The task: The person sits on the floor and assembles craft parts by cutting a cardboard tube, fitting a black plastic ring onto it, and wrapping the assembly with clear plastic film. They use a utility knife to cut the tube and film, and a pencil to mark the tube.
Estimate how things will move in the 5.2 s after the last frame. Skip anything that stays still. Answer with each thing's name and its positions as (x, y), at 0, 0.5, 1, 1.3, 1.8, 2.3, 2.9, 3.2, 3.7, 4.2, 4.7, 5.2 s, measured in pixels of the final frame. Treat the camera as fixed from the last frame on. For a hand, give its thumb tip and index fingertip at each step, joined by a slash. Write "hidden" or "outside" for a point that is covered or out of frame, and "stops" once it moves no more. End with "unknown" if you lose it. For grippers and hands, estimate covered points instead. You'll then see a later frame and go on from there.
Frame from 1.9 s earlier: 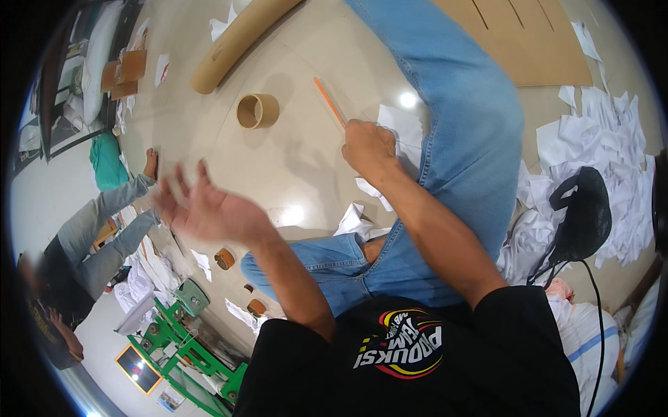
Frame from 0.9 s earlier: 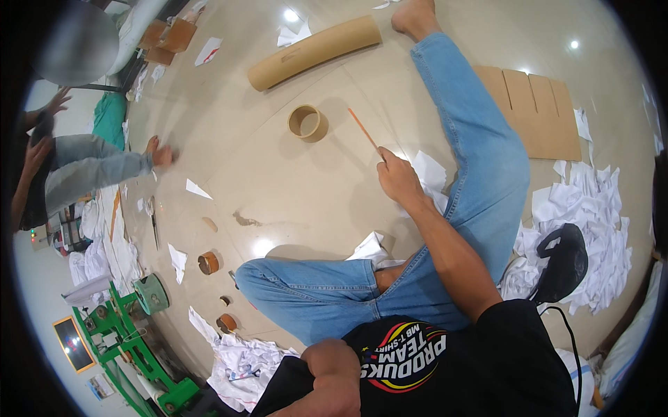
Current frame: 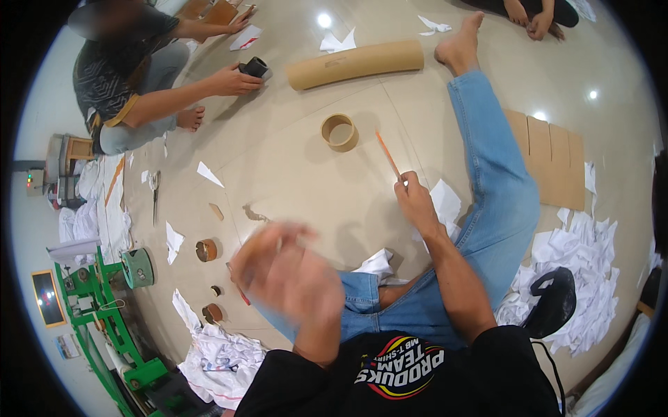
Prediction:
short cardboard tube piece: (339, 132) (339, 132) (339, 132) (339, 132) (339, 132) (339, 132) (339, 132) (339, 132) (339, 132) (329, 170) (336, 183) (325, 196)
black plastic flanged ring: (252, 70) (252, 70) (252, 70) (252, 70) (236, 99) (237, 148) (266, 164) (330, 127) (339, 126) (325, 161) (341, 180) (322, 193)
left hand: (297, 277)/(249, 237) (318, 190)/(303, 170) (307, 181)/(307, 188) (314, 180)/(309, 172) (312, 179)/(307, 168) (284, 173)/(273, 167) (250, 174)/(271, 156) (286, 164)/(303, 156) (299, 166)/(305, 161) (340, 190)/(314, 162) (332, 208)/(321, 164) (300, 192)/(309, 168)
right hand: (399, 183)/(403, 180) (409, 187)/(413, 177) (407, 153)/(413, 158) (298, 107)/(304, 97) (249, 110)/(246, 100) (266, 146)/(249, 143) (300, 174)/(287, 164) (356, 146)/(347, 133) (358, 148)/(358, 133) (341, 176)/(349, 166) (359, 158)/(369, 140) (331, 177)/(339, 157)

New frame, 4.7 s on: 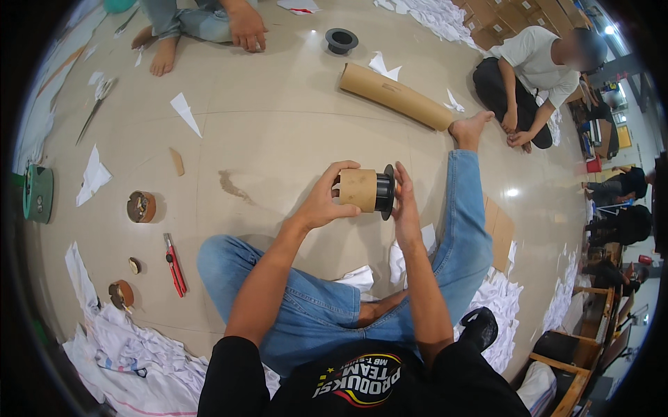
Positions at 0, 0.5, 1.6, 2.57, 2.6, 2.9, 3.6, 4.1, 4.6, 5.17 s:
short cardboard tube piece: (357, 191) (349, 197) (351, 210) (428, 253) (431, 254) (450, 264) (457, 256) (450, 247) (427, 234) (415, 239)
black plastic flanged ring: (385, 192) (371, 194) (365, 213) hidden hidden hidden (454, 257) (438, 251) (414, 237) (395, 230)
left hand: (358, 213)/(357, 167) (343, 186)/(343, 165) (368, 230)/(360, 179) (393, 264)/(397, 228) (393, 264)/(396, 228) (383, 258)/(386, 206) (376, 257)/(372, 222) (371, 242)/(337, 197) (342, 217)/(336, 203) (318, 210)/(331, 208)
right hand: (407, 180)/(399, 168) (383, 185)/(371, 169) (368, 219)/(378, 175) (379, 224)/(400, 181) (366, 223)/(382, 185) (385, 218)/(376, 196) (397, 216)/(365, 202) (395, 207)/(367, 206) (394, 206)/(364, 207) (372, 220)/(363, 204)

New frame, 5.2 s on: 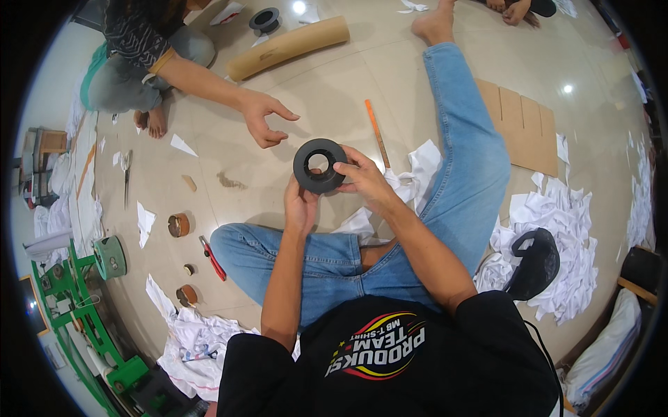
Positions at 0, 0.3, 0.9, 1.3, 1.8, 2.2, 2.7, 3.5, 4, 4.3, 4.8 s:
short cardboard tube piece: (319, 169) (320, 169) (313, 166) (85, 136) stops
black plastic flanged ring: (320, 166) (318, 167) (301, 161) (62, 163) stops
left hand: (293, 172)/(308, 164) (288, 170)/(307, 163) (283, 169)/(302, 159) (265, 168)/(274, 149) (289, 158)/(286, 147) (290, 151)/(290, 160) (304, 155)/(304, 153) (308, 156)/(306, 152) (305, 153)/(307, 159) (305, 153)/(306, 153) (307, 156)/(306, 151)
right hand: (336, 161)/(331, 149) (335, 163)/(331, 149) (332, 163)/(328, 150) (315, 183)/(309, 165) (368, 149)/(366, 140) (400, 149)/(405, 156) (388, 147)/(400, 157) stops

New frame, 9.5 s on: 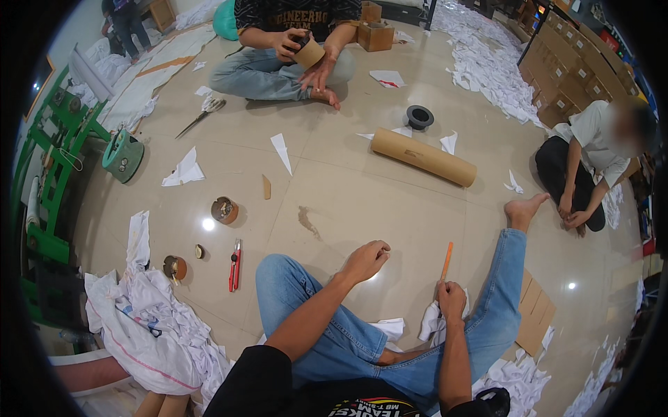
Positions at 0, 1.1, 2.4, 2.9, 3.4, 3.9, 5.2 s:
short cardboard tube piece: (309, 54) (309, 54) (309, 54) (309, 54) (356, 189) (356, 203) (356, 203)
black plastic flanged ring: (300, 42) (300, 42) (300, 42) (300, 42) (362, 177) (356, 188) (356, 188)
left hand: (388, 255)/(386, 250) (388, 255)/(386, 250) (387, 254)/(386, 246) (341, 212)/(314, 200) (350, 198)/(322, 185) (342, 214)/(320, 187) (246, 236)/(242, 237)

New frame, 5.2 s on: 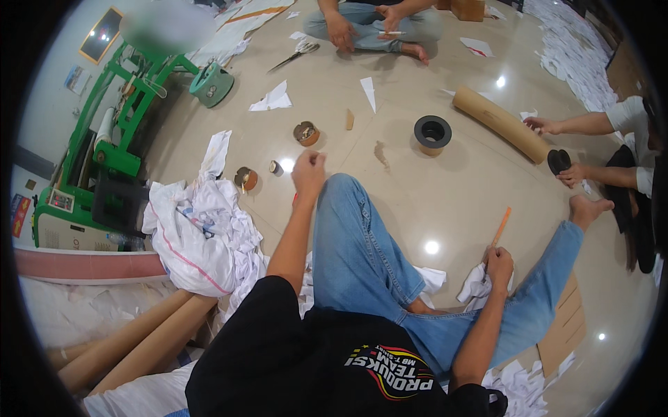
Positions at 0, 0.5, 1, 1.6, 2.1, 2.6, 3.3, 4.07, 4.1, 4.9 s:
cigarette: (241, 188) (242, 190) (243, 186) (239, 182) (379, 114) hidden hidden hidden hidden (417, 127)
left hand: (321, 155)/(317, 157) (247, 193)/(241, 194) (246, 193)/(240, 189) (239, 188)/(234, 187) (379, 118)/(372, 114) (404, 120)/(403, 115) (412, 121)/(411, 117) (382, 141)/(378, 136) (385, 141)/(381, 137) (402, 129)/(400, 122)

